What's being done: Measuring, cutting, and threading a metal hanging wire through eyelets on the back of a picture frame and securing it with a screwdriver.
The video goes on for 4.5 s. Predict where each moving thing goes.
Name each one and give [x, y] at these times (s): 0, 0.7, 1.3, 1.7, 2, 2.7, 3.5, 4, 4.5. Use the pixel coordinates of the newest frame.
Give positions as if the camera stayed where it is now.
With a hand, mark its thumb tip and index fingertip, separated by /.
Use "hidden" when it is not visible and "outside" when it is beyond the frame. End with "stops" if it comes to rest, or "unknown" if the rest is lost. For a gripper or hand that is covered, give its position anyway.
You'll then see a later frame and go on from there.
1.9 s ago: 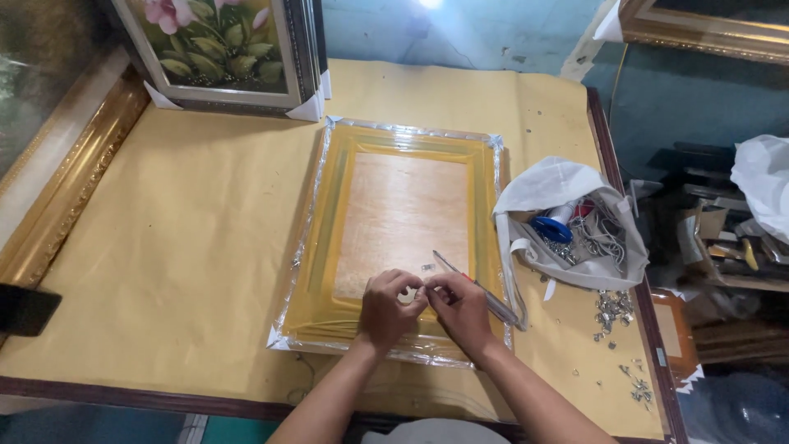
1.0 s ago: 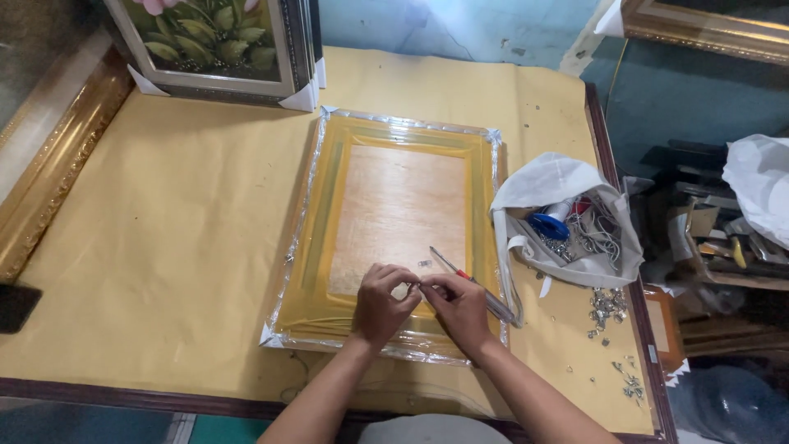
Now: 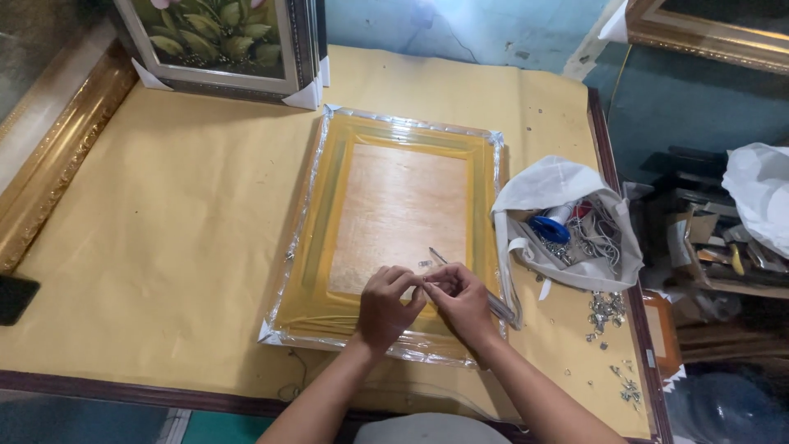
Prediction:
small metal hanger plate: [424, 263] [424, 263] [424, 263] [424, 263] [424, 263] [424, 263] [422, 268] [418, 272] [415, 276]
small metal hanger ring: [423, 282] [425, 281] [421, 282] [420, 284] [421, 285] [421, 279] [404, 275] hidden hidden
left hand: [417, 287]/[423, 289] [419, 286]/[425, 285] [418, 286]/[422, 287] [413, 288]/[415, 285] [418, 288]/[420, 286] [416, 284]/[415, 280] [401, 281]/[400, 270] [409, 277]/[411, 276] [413, 277]/[414, 275]
right hand: [423, 286]/[430, 275] [426, 285]/[432, 274] [425, 286]/[434, 281] [418, 281]/[417, 280] [420, 286]/[416, 280] [426, 281]/[422, 275] [418, 273]/[417, 259] [422, 273]/[422, 271] [419, 278]/[415, 272]

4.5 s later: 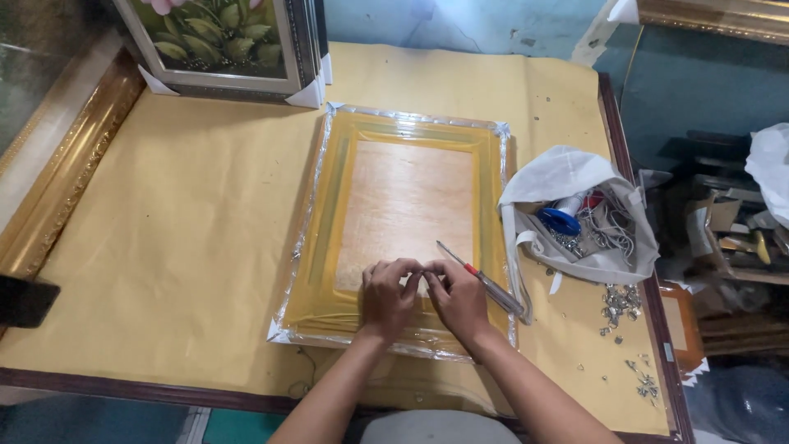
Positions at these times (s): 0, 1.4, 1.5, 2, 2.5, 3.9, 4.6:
small metal hanger plate: [423, 273] [421, 270] [420, 268] [423, 272] [422, 272] [410, 262] [401, 259]
left hand: [421, 274]/[421, 271] [420, 276]/[415, 263] [420, 273]/[413, 261] [422, 275]/[416, 263] [422, 276]/[415, 264] [404, 268]/[395, 260] [397, 264]/[383, 252]

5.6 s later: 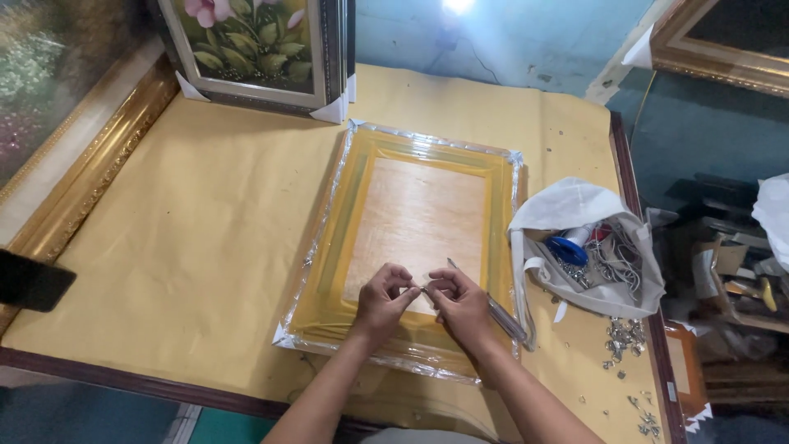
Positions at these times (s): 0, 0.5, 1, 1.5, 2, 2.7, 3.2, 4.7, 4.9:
small metal hanger plate: [422, 289] [410, 276] [413, 276] [425, 289] [424, 287] [428, 298] [428, 294] [435, 289] [433, 289]
left hand: [418, 291]/[412, 281] [406, 278]/[393, 265] [409, 280]/[398, 268] [423, 293]/[417, 280] [420, 289]/[414, 278] [428, 299]/[423, 288] [429, 297]/[417, 278] [425, 293]/[424, 278] [433, 296]/[432, 292]
right hand: [429, 292]/[431, 275] [418, 292]/[420, 295] [427, 294]/[430, 294] [434, 298]/[428, 289] [438, 296]/[440, 278] [437, 301]/[434, 282] [435, 302]/[433, 285] [437, 292]/[441, 283] [436, 294]/[440, 283]

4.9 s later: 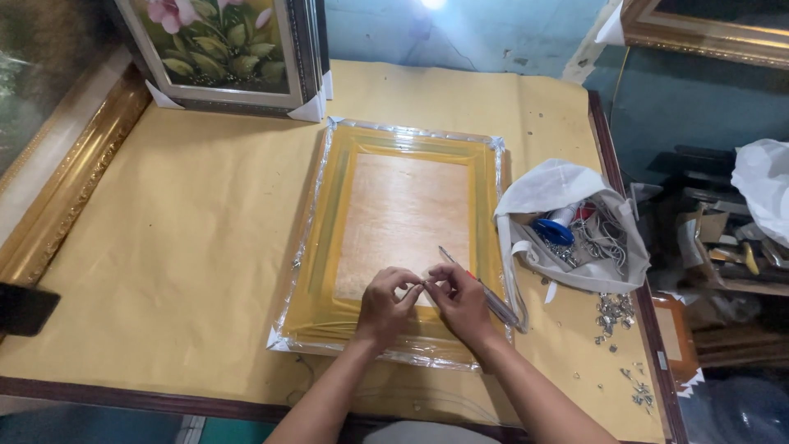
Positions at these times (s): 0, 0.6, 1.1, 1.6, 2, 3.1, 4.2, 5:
small metal hanger plate: [423, 284] [422, 288] [421, 287] [421, 291] [421, 293] [422, 292] [463, 290] [617, 345]
left hand: [424, 291]/[422, 287] [422, 292]/[419, 289] [422, 291]/[419, 289] [419, 295]/[413, 294] [421, 298]/[416, 295] [419, 299]/[420, 283] [459, 296]/[462, 276] [610, 350]/[611, 342]
right hand: [427, 289]/[430, 277] [427, 291]/[429, 287] [424, 289]/[423, 280] [427, 291]/[426, 282] [428, 293]/[425, 285] [428, 297]/[423, 287] [470, 288]/[461, 276] [670, 368]/[658, 358]

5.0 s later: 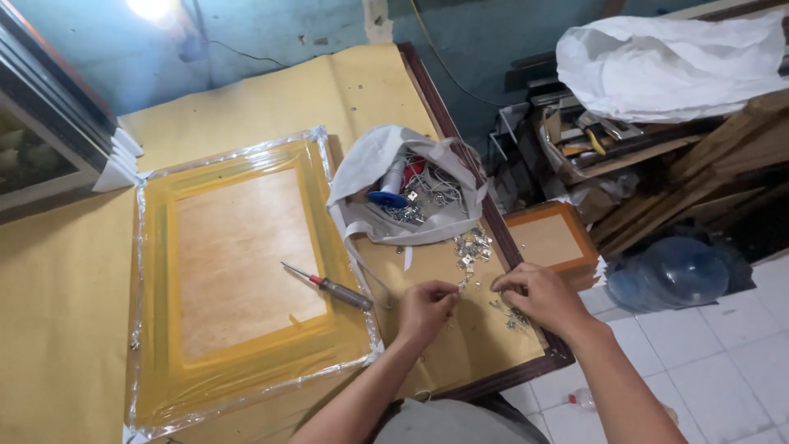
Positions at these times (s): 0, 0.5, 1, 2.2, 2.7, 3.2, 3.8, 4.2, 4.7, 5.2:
small metal hanger plate: [461, 290] [461, 296] [452, 297] [410, 277] [411, 276] [412, 277] [413, 276] [415, 274] [421, 275] [352, 295]
small metal screw: hidden hidden [486, 282] [414, 278] [414, 276] [415, 275] [415, 273] [418, 271] [422, 270] hidden
left hand: [455, 298]/[457, 289] [454, 300]/[455, 291] [449, 300]/[450, 291] [407, 281]/[409, 272] [410, 282]/[409, 274] [411, 286]/[411, 276] [414, 287]/[412, 279] [412, 283]/[410, 276] [423, 277]/[420, 272] [350, 304]/[349, 292]
right hand: [503, 293]/[494, 287] [495, 300]/[491, 296] [492, 283]/[490, 282] [415, 285]/[415, 272] [415, 279]/[416, 271] [414, 279]/[417, 270] [417, 277]/[419, 269] [419, 276]/[419, 267] [425, 264]/[422, 261] [356, 290]/[358, 283]

